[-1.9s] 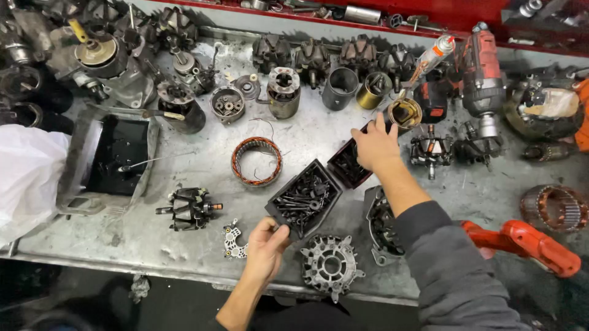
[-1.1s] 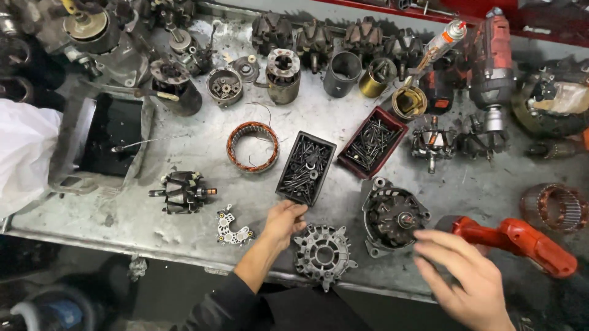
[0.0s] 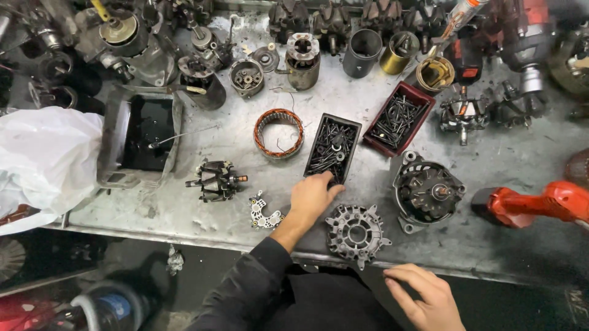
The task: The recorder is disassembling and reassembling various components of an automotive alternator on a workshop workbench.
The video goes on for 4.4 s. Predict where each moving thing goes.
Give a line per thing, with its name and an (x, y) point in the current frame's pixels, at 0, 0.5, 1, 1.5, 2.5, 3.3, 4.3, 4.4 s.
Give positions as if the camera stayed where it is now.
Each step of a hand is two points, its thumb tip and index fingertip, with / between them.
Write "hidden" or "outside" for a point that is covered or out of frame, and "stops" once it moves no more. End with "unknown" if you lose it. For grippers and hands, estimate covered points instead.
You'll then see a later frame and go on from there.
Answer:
small dark metal screw: hidden hidden hidden hidden (327, 212) (305, 230) (292, 252) (289, 248)
left hand: (343, 189)/(330, 178) (330, 188)/(339, 172) (332, 179)/(332, 176) (335, 175)/(333, 176) (321, 209)/(322, 216) (297, 233)/(302, 230) (285, 250)/(285, 254) (283, 247)/(286, 250)
right hand: (389, 283)/(390, 273) (380, 289)/(380, 279) (388, 289)/(388, 279) (391, 292)/(389, 280) (347, 249)/(350, 233) (302, 240)/(302, 235) (292, 257)/(291, 244) (291, 252)/(291, 240)

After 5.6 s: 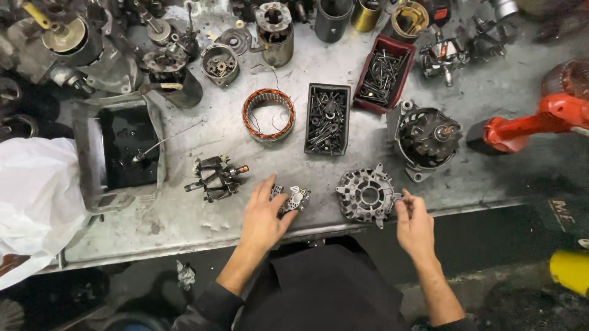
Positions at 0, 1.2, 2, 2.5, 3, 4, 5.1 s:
round aluminium alternator end housing: (368, 195) (304, 211) (296, 209) (300, 211) (301, 210) (303, 214) (301, 207)
horseshoe-shaped silver rectifier plate: (292, 198) (286, 219) (340, 190) (326, 197) (330, 192) (310, 199) (299, 201)
left hand: (294, 214)/(286, 197) (276, 240)/(281, 218) (280, 213)/(273, 201) (280, 214)/(279, 207) (289, 213)/(284, 189) (291, 206)/(285, 191) (288, 227)/(274, 197)
right hand: (400, 202)/(405, 200) (339, 220)/(339, 214) (355, 182)/(349, 192) (342, 191)/(335, 201) (345, 191)/(336, 200) (332, 193)/(326, 199) (312, 198)/(319, 190)

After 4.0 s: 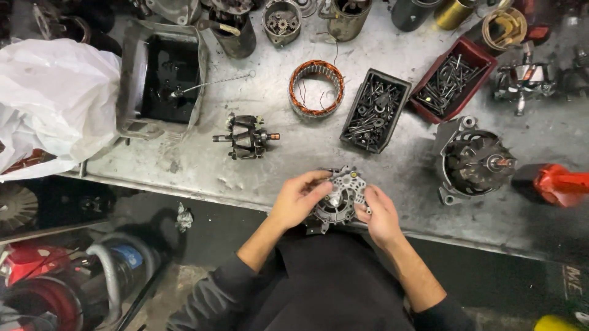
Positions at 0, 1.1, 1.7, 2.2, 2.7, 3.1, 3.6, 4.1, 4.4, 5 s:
horseshoe-shaped silver rectifier plate: (348, 188) (335, 186) (334, 192) (332, 186) (333, 189) (334, 190) (337, 190) (337, 189) (337, 189) (343, 194)
left hand: (328, 188)/(326, 172) (319, 208)/(313, 175) (312, 204)/(308, 181) (310, 201)/(308, 191) (315, 208)/(312, 189) (318, 207)/(311, 185) (323, 191)/(318, 186) (320, 198)/(316, 186) (321, 198)/(317, 188) (329, 215)/(340, 176)
right hand: (373, 188)/(364, 192) (351, 187)/(360, 181) (351, 194)/(359, 198) (348, 190)/(361, 188) (333, 200)/(350, 175) (336, 198)/(347, 179) (339, 195)/(348, 181) (340, 193)/(350, 179) (340, 193)/(351, 180) (354, 221)/(369, 201)

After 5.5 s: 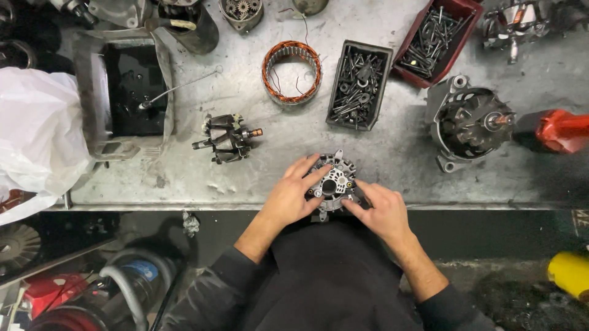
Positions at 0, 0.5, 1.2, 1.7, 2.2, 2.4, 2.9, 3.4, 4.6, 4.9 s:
small dark metal screw: hidden (375, 193) (360, 210) (352, 214) (350, 215) (348, 212) (352, 190) (350, 187) hidden hidden
left hand: (321, 201)/(330, 166) (326, 205)/(318, 158) (354, 214)/(357, 206) (349, 218)/(348, 213) (344, 217)/(344, 212) (342, 212)/(344, 209) (319, 185)/(322, 177) (317, 184)/(317, 177) (300, 194)/(297, 181) (304, 194)/(299, 181)
right hand: (344, 203)/(357, 181) (411, 172)/(363, 173) (368, 228)/(355, 192) (359, 219)/(354, 206) (357, 222)/(354, 214) (354, 218)/(352, 211) (356, 194)/(358, 189) (350, 191)/(362, 191) (347, 183)/(362, 188) (347, 182)/(364, 184)

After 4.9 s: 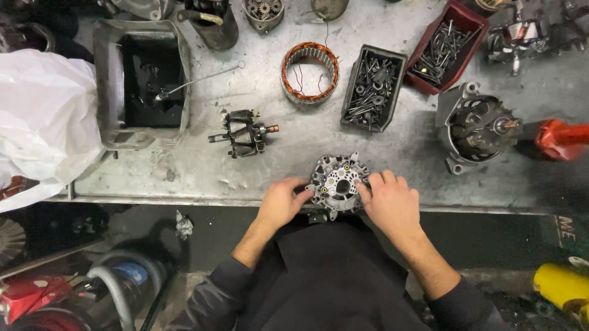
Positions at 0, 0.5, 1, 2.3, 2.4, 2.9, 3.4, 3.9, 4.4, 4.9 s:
round aluminium alternator end housing: (340, 185) (350, 184) (361, 183) (334, 183) (333, 183) (334, 184) (336, 185) stops
horseshoe-shaped silver rectifier plate: (342, 178) (362, 176) (372, 176) (337, 176) (336, 176) (335, 178) (337, 178) stops
left hand: (313, 196)/(308, 184) (337, 203)/(333, 181) (319, 192)/(331, 166) (308, 181)/(305, 170) (313, 184)/(309, 173) (309, 189)/(310, 177) (305, 194)/(313, 179) (302, 191)/(317, 173) (328, 178)/(334, 163) (327, 177)/(331, 162)
right hand: (358, 186)/(374, 189) (377, 176)/(383, 177) (383, 169)/(387, 174) (357, 184)/(367, 189) (353, 182)/(367, 191) (352, 186)/(366, 193) (353, 187)/(367, 194) (354, 181)/(369, 191) (353, 180)/(367, 189) (354, 181)/(368, 180)

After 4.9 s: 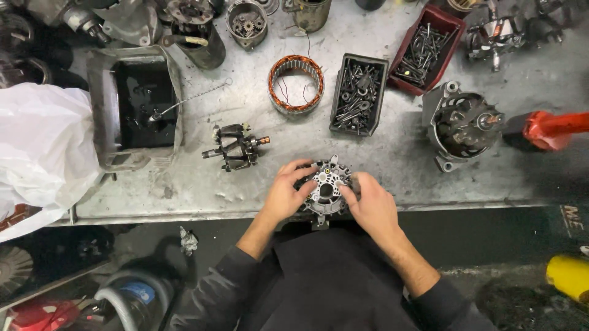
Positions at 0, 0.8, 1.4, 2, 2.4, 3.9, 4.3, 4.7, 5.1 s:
round aluminium alternator end housing: (325, 188) (326, 189) (328, 189) (330, 193) (334, 193) (304, 180) stops
horseshoe-shaped silver rectifier plate: (326, 182) (328, 181) (330, 181) (340, 182) (337, 182) (302, 174) stops
left hand: (314, 185)/(317, 170) (314, 185)/(317, 169) (317, 182)/(319, 167) (350, 145)/(347, 134) (376, 102)/(363, 73) (292, 258)/(294, 262) (336, 249)/(347, 243) (306, 248)/(301, 235) (290, 233)/(292, 218)
right hand: (341, 187)/(354, 184) (344, 189)/(351, 185) (344, 184)/(355, 194) (344, 189)/(356, 190) (353, 189)/(368, 192) (353, 132)/(354, 119) (344, 147)/(349, 135) (324, 123)/(324, 102) (336, 103)/(350, 102)

